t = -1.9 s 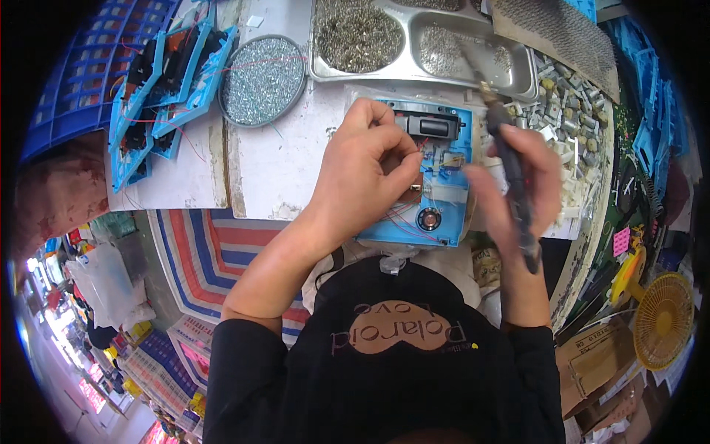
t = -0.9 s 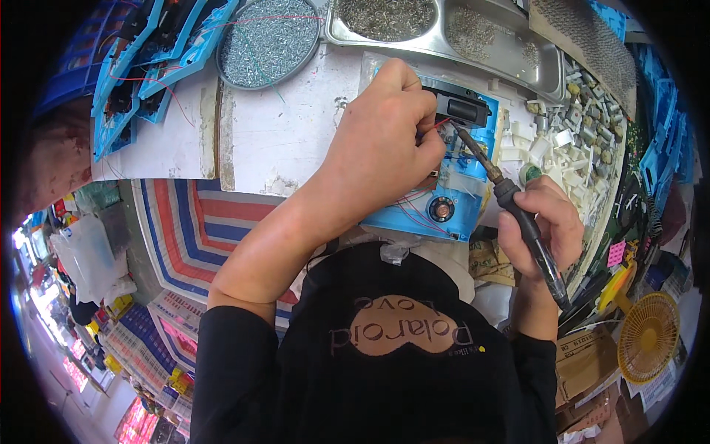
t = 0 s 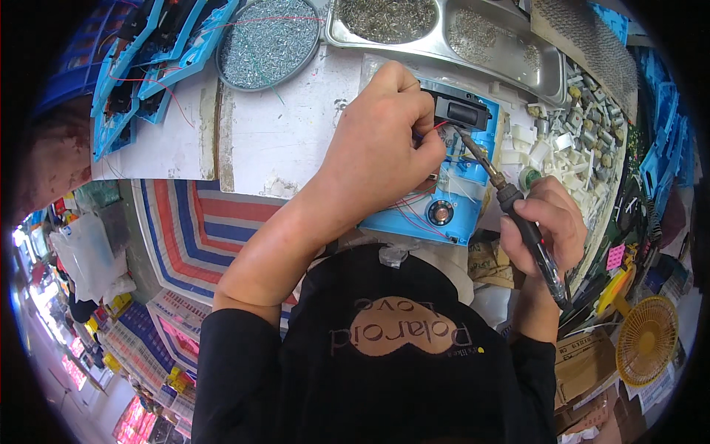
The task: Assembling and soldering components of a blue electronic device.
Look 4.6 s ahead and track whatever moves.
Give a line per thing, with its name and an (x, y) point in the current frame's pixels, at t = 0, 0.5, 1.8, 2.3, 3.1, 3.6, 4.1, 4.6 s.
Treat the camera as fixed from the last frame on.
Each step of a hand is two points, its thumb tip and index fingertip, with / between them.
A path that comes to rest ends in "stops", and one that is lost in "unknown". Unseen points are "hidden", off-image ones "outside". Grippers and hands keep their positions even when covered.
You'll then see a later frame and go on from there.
black-handled soldering iron: (514, 202) (517, 205) (507, 197) (511, 202) (517, 206) (518, 206) (556, 220) (571, 221)
left hand: (429, 135)/(416, 131) (426, 134)/(416, 130) (428, 128)/(422, 123) (429, 129)/(421, 123) (427, 130)/(423, 126) (434, 132)/(428, 127) (424, 156)/(435, 143) (445, 187)/(453, 178)
right hand: (500, 212)/(520, 201) (501, 215)/(525, 204) (493, 203)/(512, 190) (499, 213)/(520, 199) (505, 215)/(528, 203) (505, 216)/(527, 203) (543, 235)/(573, 222) (563, 235)/(588, 213)

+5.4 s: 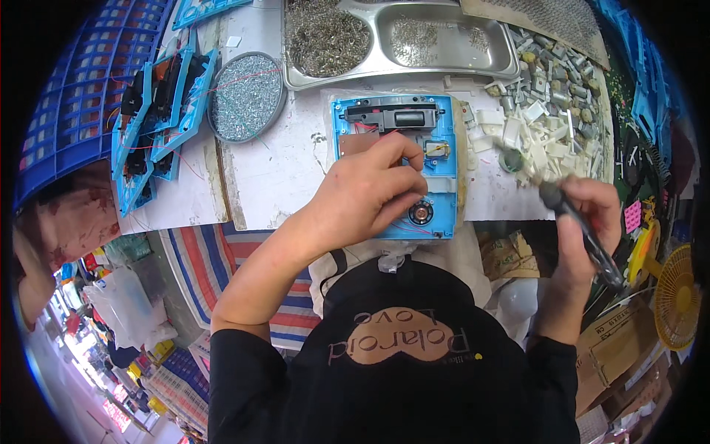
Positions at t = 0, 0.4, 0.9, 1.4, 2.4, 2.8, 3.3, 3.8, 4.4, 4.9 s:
black-handled soldering iron: (557, 202) (505, 230) (499, 225) (535, 228) (505, 227) (512, 227) (670, 268) hidden hidden hidden
left hand: (410, 196)/(416, 188) (406, 199)/(413, 190) (410, 199)/(415, 189) (409, 200)/(413, 191) (408, 206)/(415, 196) (407, 209)/(413, 198) (398, 207)/(405, 196) (398, 208)/(412, 191) (402, 211)/(415, 180) (411, 183)/(426, 158)
right hand: (562, 213)/(567, 189) (500, 245)/(509, 225) (493, 239)/(499, 220) (532, 242)/(541, 219) (499, 240)/(506, 221) (506, 239)/(514, 219) (676, 265)/(674, 270) (667, 212)/(663, 203) (454, 154)/(470, 150) (448, 145)/(468, 145)

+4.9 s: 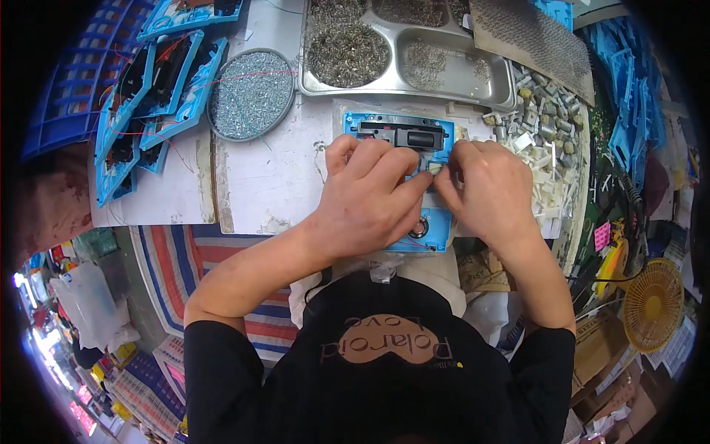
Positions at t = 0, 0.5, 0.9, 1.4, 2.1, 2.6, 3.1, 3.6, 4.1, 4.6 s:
blue plastic cover panel: hidden hidden hidden hidden hidden hidden hidden (639, 116) hidden (420, 63)
left hand: (410, 200)/(427, 178) (416, 194)/(435, 171) (416, 195)/(434, 172) (414, 198)/(434, 174) (414, 195)/(433, 173) (416, 195)/(427, 168) (419, 168)/(421, 149) (417, 161)/(415, 130) (416, 152)/(398, 101) (380, 61)/(389, 59)
right hand: (445, 167)/(463, 169) (456, 169)/(467, 166) (453, 166)/(458, 172) (455, 176)/(459, 177) (456, 169)/(458, 172) (449, 176)/(459, 172) (438, 172)/(448, 172) (633, 101)/(649, 97) (686, 184)/(687, 176) (534, 76)/(519, 37)

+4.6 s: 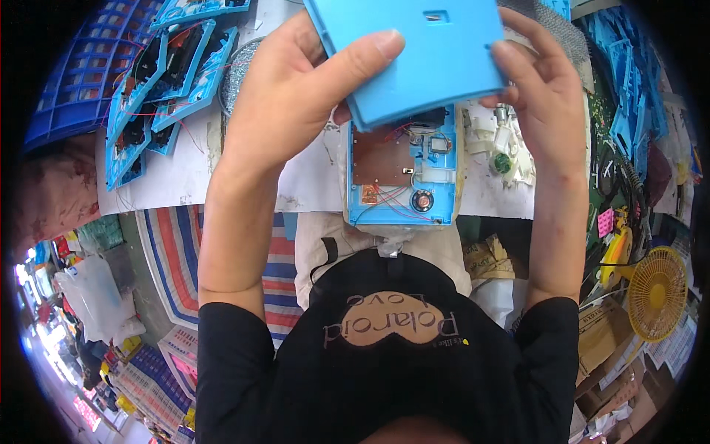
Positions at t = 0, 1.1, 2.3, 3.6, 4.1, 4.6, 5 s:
blue plastic cover panel: (413, 47) (407, 154) (396, 160) stops
left hand: (370, 39)/(381, 40) (387, 183)/(350, 113) (363, 237)/(347, 152) (268, 86)/(257, 93) (356, 122)/(343, 127) (342, 110)/(322, 112) (354, 118)/(349, 117)
right hand: (517, 51)/(503, 19) (448, 198)/(460, 157) (452, 223)/(438, 164) (274, 62)/(278, 59) (406, 61)/(413, 53) (471, 107)/(477, 100) (454, 107)/(460, 99)

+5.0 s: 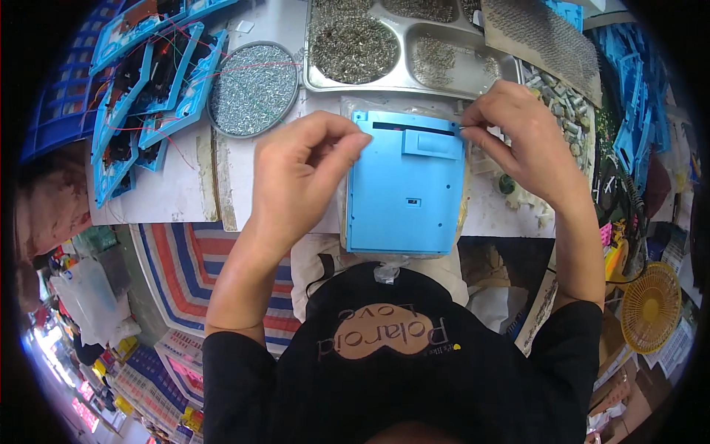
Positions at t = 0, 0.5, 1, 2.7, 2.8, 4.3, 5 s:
gray electric screwdriver: hidden hidden hidden hidden hidden outside (612, 272)
left hand: (361, 139)/(356, 137) (361, 133)/(353, 133) (364, 144)/(358, 142) (416, 234)/(432, 223) (394, 213)/(407, 200) (279, 79)/(269, 78) (413, 233)/(420, 221)
right hand: (470, 130)/(477, 121) (459, 127)/(461, 119) (521, 175)/(516, 176) (481, 190)/(479, 166) (480, 186)/(476, 163) unknown

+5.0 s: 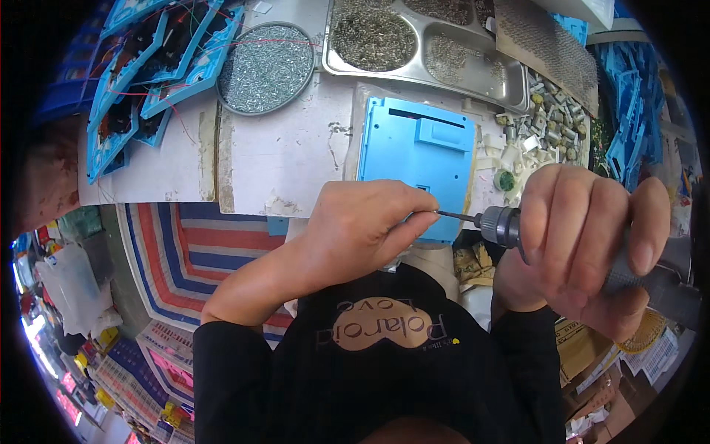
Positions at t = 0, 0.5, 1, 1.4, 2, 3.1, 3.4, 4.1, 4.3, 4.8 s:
gray electric screwdriver: (610, 258) (593, 252) (577, 303) (540, 324) (581, 238) (569, 250) (592, 129) (602, 202) (575, 186) (499, 43)
left hand: (423, 218)/(431, 206) (418, 223)/(415, 219) (424, 217)/(434, 207) (426, 213)/(439, 202) (427, 215)/(434, 201) (428, 215)/(434, 203) (427, 220)/(436, 203) (415, 195)/(419, 184) (402, 192)/(404, 181) (293, 77)/(290, 68)
right hand: (624, 330)/(639, 248) (591, 307)/(596, 225) (525, 322)/(544, 281) (476, 326)/(500, 301) (518, 247)/(535, 226) (513, 280)/(510, 255) (558, 122)/(550, 102) (590, 317)/(587, 223) (568, 302)/(553, 201) (486, 45)/(443, 12)

